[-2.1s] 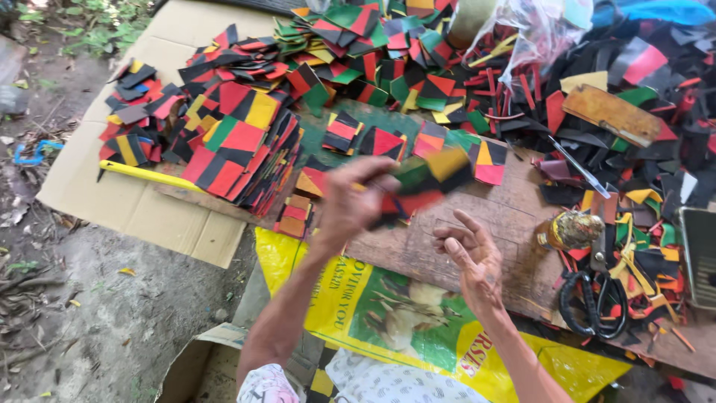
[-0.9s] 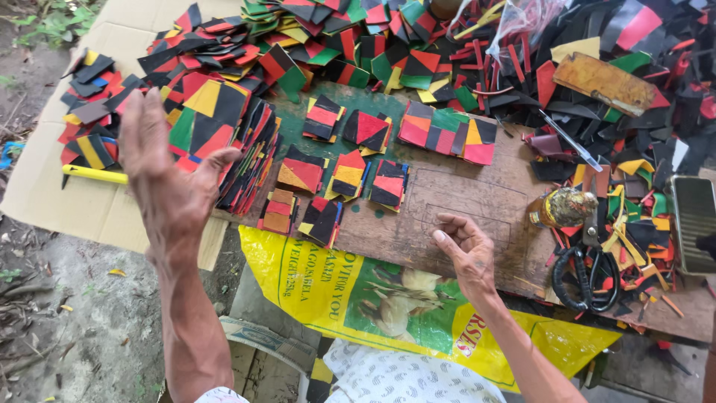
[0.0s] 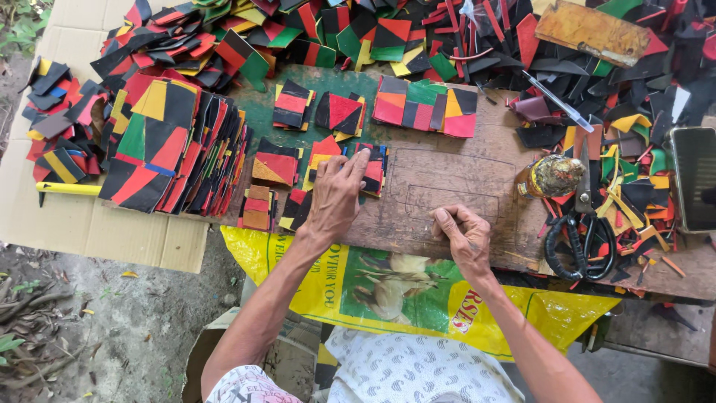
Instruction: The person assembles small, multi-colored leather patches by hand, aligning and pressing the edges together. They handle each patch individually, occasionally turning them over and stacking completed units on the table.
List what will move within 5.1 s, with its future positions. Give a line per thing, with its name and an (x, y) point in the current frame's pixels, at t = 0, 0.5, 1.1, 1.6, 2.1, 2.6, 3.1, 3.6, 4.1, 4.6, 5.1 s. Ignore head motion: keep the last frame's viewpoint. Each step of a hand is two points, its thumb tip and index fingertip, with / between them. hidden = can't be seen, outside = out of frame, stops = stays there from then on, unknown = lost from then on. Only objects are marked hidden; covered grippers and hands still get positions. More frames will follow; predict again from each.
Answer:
black leather patch with red stripe: (370, 170) (370, 170) (370, 170) (373, 186) (435, 191) (433, 188) (429, 181) (477, 169) (434, 261) (430, 253) (478, 224)
thin blue and red leather strip: hidden hidden hidden hidden hidden hidden (445, 178) (445, 178) (443, 177) (437, 158) (427, 177)
left hand: (359, 182)/(365, 149) (354, 173)/(357, 156) (369, 163)/(393, 131) (381, 169)/(408, 138) (434, 186)/(457, 153) (392, 190)/(404, 167) (411, 240)/(429, 225) (430, 223)/(443, 212) (437, 223)/(441, 212) (437, 165)/(432, 158) (419, 187)/(422, 180)
right hand: (441, 213)/(434, 216) (437, 214)/(431, 216) (434, 217)/(428, 219) (439, 216)/(434, 219) (459, 214)/(460, 204) (432, 212)/(431, 179) (445, 197)/(433, 184) (494, 182)/(506, 165) (444, 275)/(436, 256) (440, 269)/(433, 249) (465, 229)/(468, 212)

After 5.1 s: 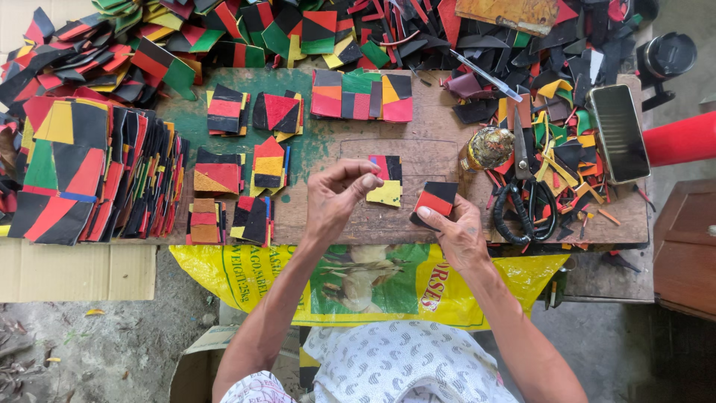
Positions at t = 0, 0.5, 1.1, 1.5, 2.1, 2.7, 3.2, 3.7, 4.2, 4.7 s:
black leather patch with red stripe: (434, 205) (423, 199) (419, 201) (418, 200) stops
thin blue and red leather strip: (374, 167) (379, 190) (385, 191) (383, 191) (371, 198) (380, 197) (383, 196) (392, 199) stops
left hand: (369, 178)/(372, 170) (380, 198)/(368, 180) (382, 204)/(368, 166) (380, 203)/(371, 171) (365, 195)/(367, 181) (377, 199)/(372, 182) (384, 207)/(386, 191) (389, 215)/(394, 196) stops
right hand: (423, 212)/(425, 193) (416, 211)/(418, 190) (414, 210)/(414, 193) (414, 209)/(414, 192) (425, 201)/(417, 189) (415, 204)/(414, 191) stops

